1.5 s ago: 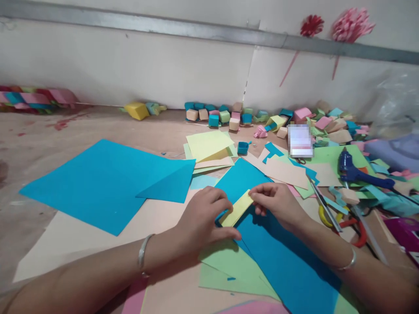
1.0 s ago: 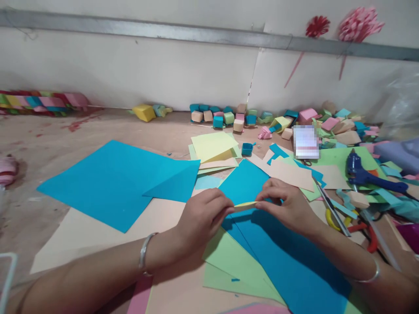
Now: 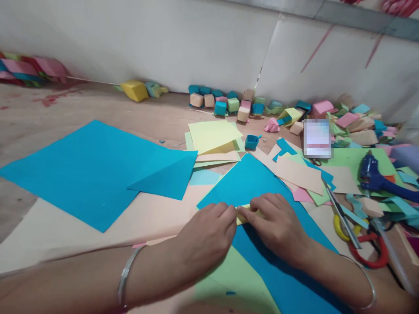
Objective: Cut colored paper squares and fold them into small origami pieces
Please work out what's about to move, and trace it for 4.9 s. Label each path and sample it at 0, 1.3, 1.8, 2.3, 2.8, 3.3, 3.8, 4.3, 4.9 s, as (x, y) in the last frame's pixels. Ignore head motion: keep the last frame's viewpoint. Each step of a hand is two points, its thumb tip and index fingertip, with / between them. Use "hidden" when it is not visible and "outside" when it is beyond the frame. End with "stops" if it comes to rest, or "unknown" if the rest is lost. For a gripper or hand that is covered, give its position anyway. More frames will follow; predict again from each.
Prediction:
small folded yellow paper: (242, 215) (250, 213) (247, 214) (248, 214) (244, 214) (247, 213) (244, 213) (245, 213) (242, 203)
left hand: (226, 226)/(227, 233) (235, 217)/(232, 218) (227, 217)/(225, 225) (227, 221)/(225, 225) (227, 222)/(228, 224) (228, 224)/(233, 224) (214, 241)/(218, 245) (237, 219)/(226, 217) (228, 213)/(236, 203)
right hand: (249, 211)/(242, 210) (258, 235)/(242, 218) (279, 238)/(263, 214) (259, 240)/(242, 222) (266, 223)/(249, 203) (268, 243)/(250, 220) (284, 237)/(267, 219) (264, 205)/(264, 213) (258, 204)/(258, 201)

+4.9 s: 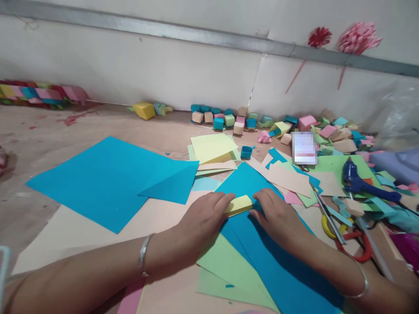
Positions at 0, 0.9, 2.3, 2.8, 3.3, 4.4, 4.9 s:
small folded yellow paper: (239, 206) (233, 209) (238, 216) (238, 216) (239, 217) (244, 221) (244, 220)
left hand: (227, 214)/(234, 205) (224, 206)/(236, 203) (227, 210)/(236, 202) (225, 216)/(235, 201) (219, 216)/(235, 201) (235, 224)/(241, 220) (235, 225)/(240, 221)
right hand: (253, 207)/(254, 204) (249, 208)/(244, 206) (255, 205)/(246, 203) (253, 206)/(245, 201) (256, 207)/(246, 199) (255, 204)/(250, 204) (261, 200)/(245, 197)

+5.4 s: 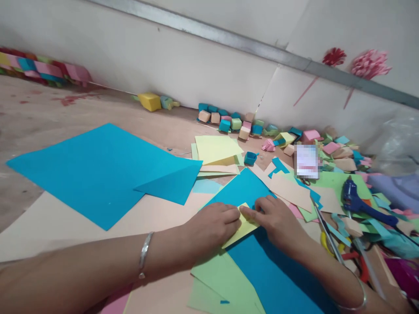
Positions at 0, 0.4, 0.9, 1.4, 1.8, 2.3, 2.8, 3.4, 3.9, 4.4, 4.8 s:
small folded yellow paper: (243, 227) (244, 225) (238, 225) (234, 227) (238, 226) (238, 226) (236, 222) (238, 221) (237, 220) (241, 221) (242, 221)
left hand: (231, 235)/(238, 231) (229, 238)/(236, 230) (212, 232)/(224, 228) (200, 255)/(205, 255) (220, 233)/(213, 230) (208, 228)/(227, 217) (225, 220)/(216, 218) (223, 219)/(213, 223) (208, 219)/(211, 224) (226, 236)/(217, 236) (231, 241)/(233, 226)
right hand: (260, 212)/(243, 209) (258, 211)/(242, 207) (256, 213)/(244, 206) (257, 214)/(244, 206) (256, 213)/(242, 206) (249, 230)/(251, 189) (252, 225)/(247, 199) (260, 211)/(250, 195) (253, 226)/(251, 223) (258, 216)/(254, 223) (253, 231)/(248, 228)

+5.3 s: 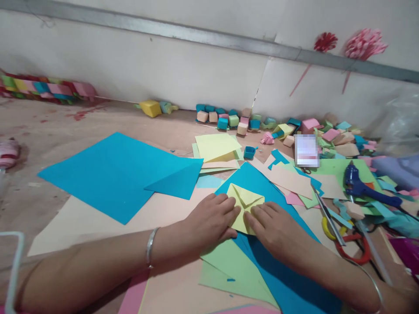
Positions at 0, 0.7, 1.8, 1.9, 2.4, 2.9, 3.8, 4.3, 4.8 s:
small folded yellow paper: (244, 208) (242, 203) (241, 200) (241, 200) (239, 201) (241, 208) (244, 184) (226, 198) (237, 216)
left hand: (239, 237)/(236, 218) (232, 206)/(228, 214) (230, 198)/(225, 205) (230, 199)/(224, 203) (229, 200)/(234, 179) (230, 200)/(230, 200) (235, 204)/(235, 180) (228, 208)/(235, 197) (229, 219)/(235, 218)
right hand: (258, 223)/(249, 219) (253, 206)/(259, 217) (249, 199)/(259, 205) (250, 200)/(259, 205) (249, 200)/(248, 185) (254, 200)/(253, 207) (263, 200)/(260, 189) (235, 238)/(228, 221) (260, 225)/(252, 223)

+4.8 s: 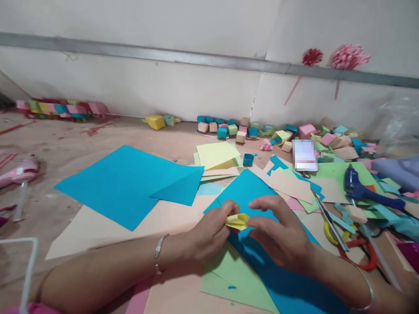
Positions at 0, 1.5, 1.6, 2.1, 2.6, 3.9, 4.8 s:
small folded yellow paper: (236, 222) (247, 234) (248, 231) (250, 234) (252, 228) (249, 226) (246, 231)
left hand: (229, 225)/(235, 224) (249, 236)/(257, 246) (249, 235)/(254, 246) (248, 239)/(242, 253) (245, 234)/(244, 244) (237, 224)/(243, 223) (243, 235)/(246, 233)
right hand: (258, 229)/(250, 228) (265, 224)/(264, 237) (266, 224)/(263, 235) (264, 223)/(266, 237) (259, 226)/(261, 227) (252, 235)/(249, 227) (253, 233)/(250, 236)

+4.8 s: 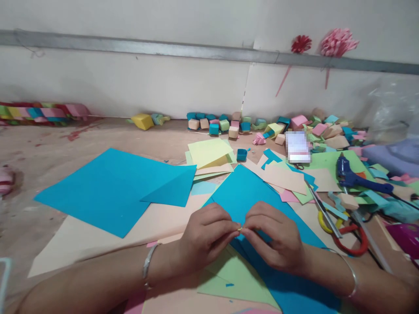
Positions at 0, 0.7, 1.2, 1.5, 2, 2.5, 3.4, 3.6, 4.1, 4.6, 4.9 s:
small folded yellow paper: (240, 229) (234, 245) (231, 191) (220, 198) (236, 221) (236, 222) (235, 238) (232, 243) (231, 228) (230, 235) (229, 236)
left hand: (237, 234)/(240, 232) (241, 230)/(239, 235) (240, 219)/(239, 204) (237, 212)/(238, 217) (231, 224)/(231, 236) (232, 231)/(232, 239) (233, 303)/(250, 303) outside/(266, 308) (246, 232)/(240, 236) (244, 237)/(239, 237) (243, 239)/(239, 243)
right hand: (247, 231)/(244, 235) (245, 226)/(250, 237) (243, 209)/(246, 215) (240, 222)/(243, 228) (249, 227)/(246, 224) (251, 224)/(245, 226) outside/(238, 297) (264, 294)/(240, 283) (249, 215)/(249, 222) (252, 204)/(245, 207) (250, 211)/(249, 214)

